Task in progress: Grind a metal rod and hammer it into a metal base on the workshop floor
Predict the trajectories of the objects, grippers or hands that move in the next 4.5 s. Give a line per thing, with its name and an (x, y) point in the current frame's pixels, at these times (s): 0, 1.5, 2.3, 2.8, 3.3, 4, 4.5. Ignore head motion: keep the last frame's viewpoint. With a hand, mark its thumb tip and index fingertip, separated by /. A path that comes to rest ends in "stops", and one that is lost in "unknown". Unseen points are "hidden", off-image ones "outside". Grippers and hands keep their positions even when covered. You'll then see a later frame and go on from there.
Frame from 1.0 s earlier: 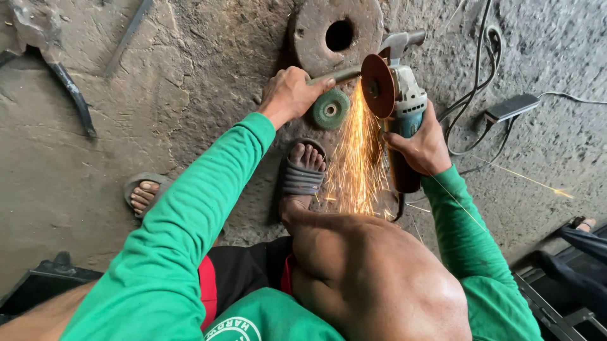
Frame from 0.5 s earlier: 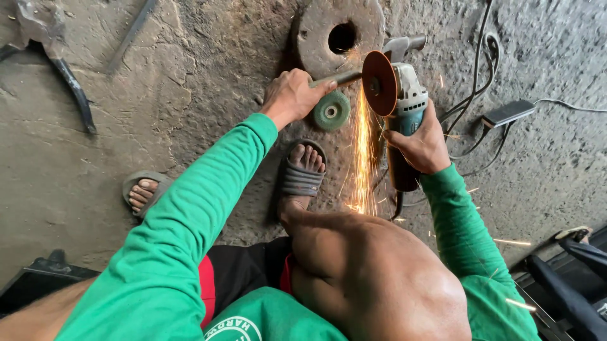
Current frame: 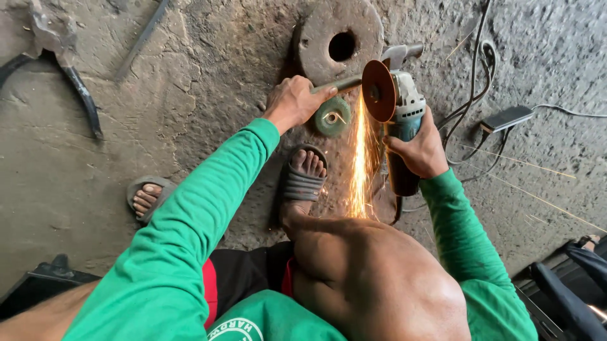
left hand: (332, 89)/(307, 108) (327, 85)/(298, 97) (333, 89)/(303, 99) (334, 90)/(306, 102) (335, 89)/(307, 101) (336, 88)/(309, 98) (336, 89)/(309, 96)
right hand: (379, 141)/(405, 106) (389, 150)/(406, 111) (385, 144)/(401, 109) (378, 141)/(403, 106) (378, 140)/(403, 107) (376, 138)/(400, 107) (376, 143)/(401, 113)

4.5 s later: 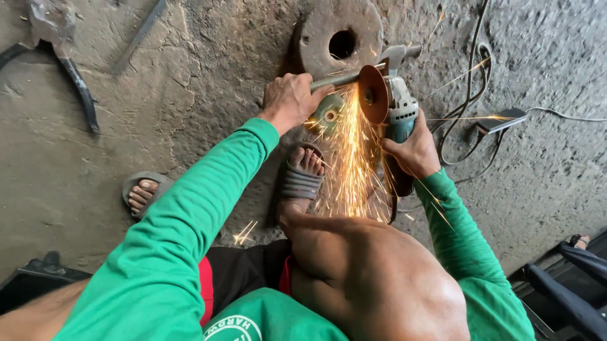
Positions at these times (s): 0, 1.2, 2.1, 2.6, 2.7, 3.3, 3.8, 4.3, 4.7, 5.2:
teal and silver angle grinder: (399, 124) (402, 127) (399, 125) (393, 125) (393, 124) (396, 119) (395, 116) (396, 109) (395, 113) (394, 115)
left hand: (334, 86)/(307, 93) (321, 88)/(297, 92) (322, 91)/(299, 92) (320, 89)/(299, 91) (321, 89)/(299, 91) (324, 91)/(300, 94) (325, 90)/(302, 94) (325, 91)/(301, 94) (323, 89)/(301, 91) (321, 87)/(298, 88)
right hand: (373, 141)/(398, 111) (375, 142)/(401, 111) (372, 140)/(399, 113) (368, 142)/(394, 110) (368, 142)/(393, 110) (371, 137)/(396, 103) (370, 135)/(394, 102) (366, 130)/(394, 97) (369, 131)/(396, 98) (381, 132)/(397, 99)

